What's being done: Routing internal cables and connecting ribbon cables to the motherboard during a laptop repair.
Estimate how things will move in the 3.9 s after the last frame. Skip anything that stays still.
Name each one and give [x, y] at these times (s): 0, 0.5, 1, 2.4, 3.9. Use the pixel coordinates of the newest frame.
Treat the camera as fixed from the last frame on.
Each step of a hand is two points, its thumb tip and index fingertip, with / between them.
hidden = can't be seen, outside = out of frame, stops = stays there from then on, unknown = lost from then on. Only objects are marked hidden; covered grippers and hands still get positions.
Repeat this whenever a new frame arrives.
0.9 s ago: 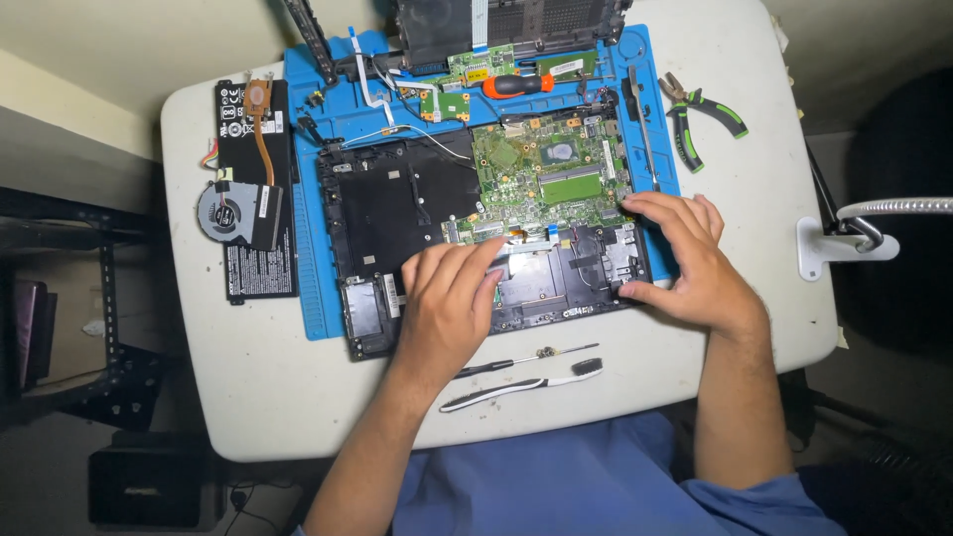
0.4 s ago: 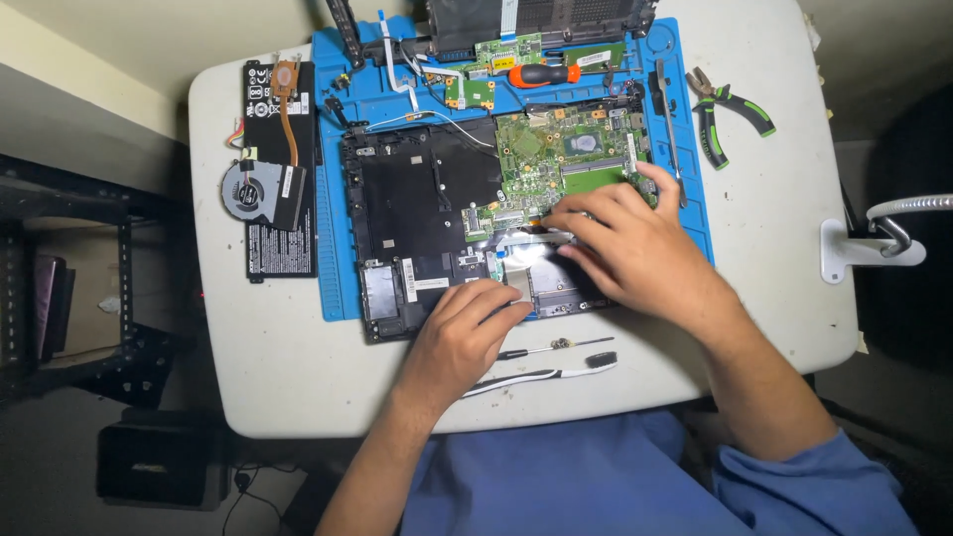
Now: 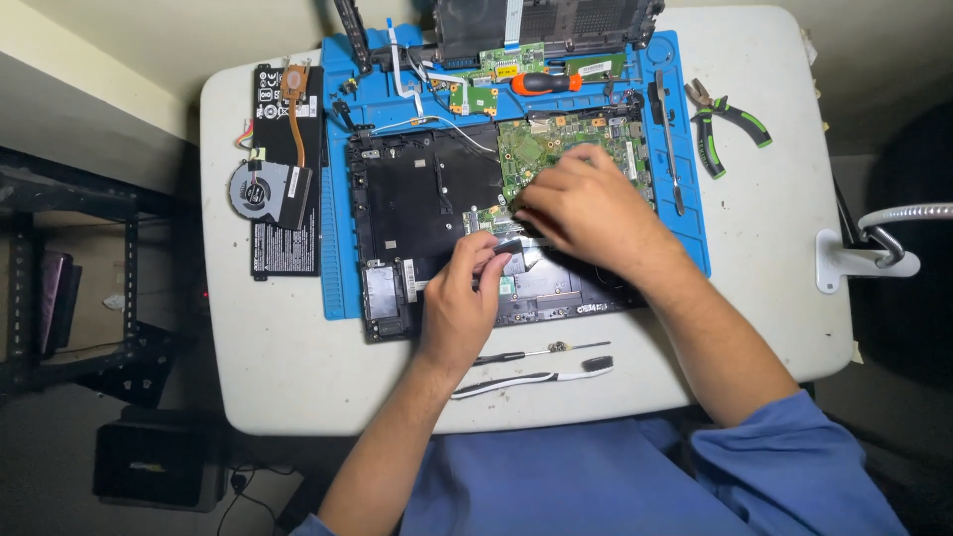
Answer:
left hand: [509, 253]/[497, 241] [510, 259]/[502, 234] [504, 251]/[495, 220] [497, 258]/[491, 234] [503, 261]/[491, 240]
right hand: [522, 214]/[524, 207] [519, 225]/[518, 218] [533, 227]/[536, 221] [502, 220]/[497, 222] [531, 224]/[526, 210]

